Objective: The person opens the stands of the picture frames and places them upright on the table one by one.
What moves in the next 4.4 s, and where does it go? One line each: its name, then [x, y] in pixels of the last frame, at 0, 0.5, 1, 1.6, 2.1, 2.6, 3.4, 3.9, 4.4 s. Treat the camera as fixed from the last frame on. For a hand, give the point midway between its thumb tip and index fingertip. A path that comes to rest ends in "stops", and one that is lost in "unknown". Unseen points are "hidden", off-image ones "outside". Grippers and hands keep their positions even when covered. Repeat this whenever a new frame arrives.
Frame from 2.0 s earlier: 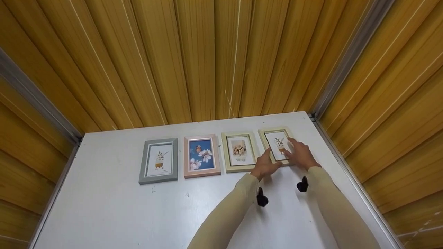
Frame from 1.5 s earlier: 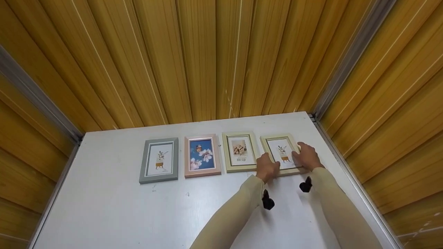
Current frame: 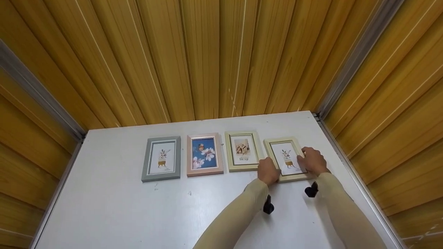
cream picture frame with potted plant print: [287, 158] [287, 149] [286, 138] [283, 135] [284, 132] [285, 134] stops
left hand: [281, 172] [280, 165] [277, 155] [275, 148] [278, 145] [281, 146] [281, 149] [283, 150] [283, 151]
right hand: [304, 156] [305, 146] [305, 134] [303, 131] [298, 129] [295, 132] [295, 135] [297, 131] [287, 111]

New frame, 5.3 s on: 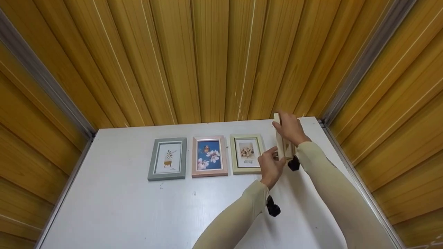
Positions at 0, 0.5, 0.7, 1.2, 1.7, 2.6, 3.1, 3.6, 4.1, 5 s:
left hand: [288, 154] [290, 154] [291, 153] [297, 156] [297, 157] [290, 158] [275, 153] [271, 151] [283, 144] [294, 150]
right hand: [278, 122] [281, 120] [283, 117] [287, 117] [286, 120] [290, 119] [293, 119] [292, 119] [293, 117] [287, 120]

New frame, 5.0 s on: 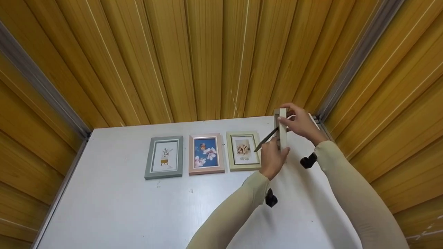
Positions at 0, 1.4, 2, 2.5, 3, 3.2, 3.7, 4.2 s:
cream picture frame with potted plant print: [281, 131] [284, 133] [285, 133] [285, 132] [285, 132] [286, 131] [288, 134] [288, 137]
left hand: [290, 146] [280, 146] [279, 148] [274, 142] [272, 140] [273, 137] [279, 143] [280, 147]
right hand: [283, 116] [300, 115] [298, 125] [302, 125] [304, 126] [306, 125] [307, 127] [306, 130]

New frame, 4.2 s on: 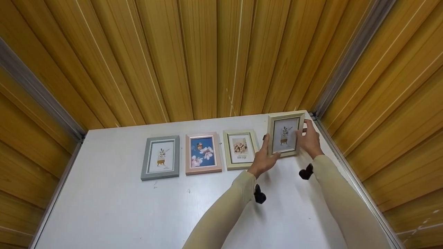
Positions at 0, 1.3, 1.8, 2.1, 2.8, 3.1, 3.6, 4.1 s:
left hand: [277, 145] [279, 147] [278, 147] [277, 146] [266, 143] [261, 141] [251, 139] [240, 142]
right hand: [303, 127] [304, 128] [304, 128] [304, 129] [306, 118] [300, 114] [283, 114] [264, 125]

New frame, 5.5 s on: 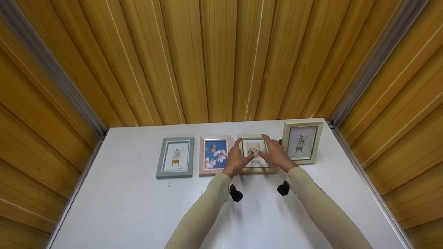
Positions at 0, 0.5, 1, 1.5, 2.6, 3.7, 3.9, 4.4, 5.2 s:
left hand: [250, 148] [251, 148] [251, 148] [250, 150] [249, 150] [240, 151] stops
right hand: [265, 145] [264, 146] [263, 147] [264, 148] [265, 145] [271, 138] stops

